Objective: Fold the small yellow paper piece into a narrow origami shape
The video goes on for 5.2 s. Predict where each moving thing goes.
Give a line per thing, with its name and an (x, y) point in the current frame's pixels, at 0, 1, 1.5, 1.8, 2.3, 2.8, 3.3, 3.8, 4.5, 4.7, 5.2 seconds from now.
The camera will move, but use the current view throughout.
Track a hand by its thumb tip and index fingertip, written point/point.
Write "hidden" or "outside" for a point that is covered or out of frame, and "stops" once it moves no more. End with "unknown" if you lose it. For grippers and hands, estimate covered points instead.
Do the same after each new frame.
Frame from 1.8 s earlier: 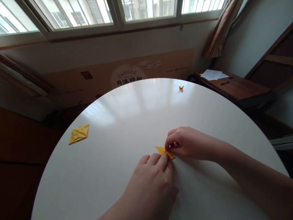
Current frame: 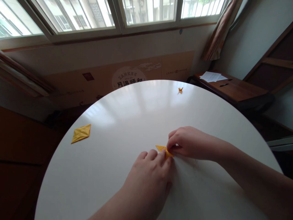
small yellow folded paper: (164, 152) (165, 151) (165, 154) (166, 157) (169, 159) (169, 155) (168, 154) (168, 155) (156, 141) (157, 138) (160, 128)
left hand: (169, 180)/(172, 162) (170, 179)/(173, 164) (153, 147)/(159, 147) (162, 166)/(170, 156) (167, 162)/(171, 159) (167, 155)/(167, 158) (166, 153)/(167, 157) (170, 158)/(167, 160) (155, 142)/(154, 146) (153, 140)/(154, 144) (158, 127)/(162, 130)
right hand: (172, 150)/(171, 156) (170, 146)/(167, 151) (167, 132)/(162, 130) (170, 128)/(166, 127) (169, 129)/(164, 129) (167, 132)/(163, 132) (166, 123)/(161, 124) (167, 119)/(163, 119) (157, 121)/(158, 119) (156, 120)/(158, 121) (160, 121)/(159, 123)

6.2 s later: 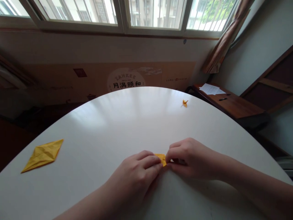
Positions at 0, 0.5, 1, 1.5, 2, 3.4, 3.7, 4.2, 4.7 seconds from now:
small yellow folded paper: (162, 160) (164, 162) (165, 164) (165, 163) (169, 164) (167, 167) stops
left hand: (160, 173)/(168, 170) (163, 181)/(172, 174) (163, 183)/(171, 176) (162, 183)/(170, 176) (162, 181)/(171, 172) (165, 187)/(171, 179) stops
right hand: (172, 164)/(172, 169) (177, 166)/(177, 170) (174, 166)/(174, 169) (174, 166)/(174, 169) (178, 163)/(174, 165) (172, 156)/(170, 159) (173, 159)/(168, 160) (174, 162)/(169, 166) (174, 162)/(171, 168)

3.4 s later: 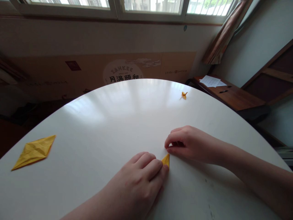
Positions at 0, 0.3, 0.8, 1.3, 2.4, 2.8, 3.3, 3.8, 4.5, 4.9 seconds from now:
right hand: (171, 150)/(168, 153) (171, 153)/(167, 155) (173, 156)/(168, 160) (173, 156)/(169, 162) (174, 156)/(170, 165) (173, 157)/(168, 167) (179, 151)/(182, 161) (167, 152)/(154, 132) (163, 153)/(152, 137) (163, 148)/(152, 133)

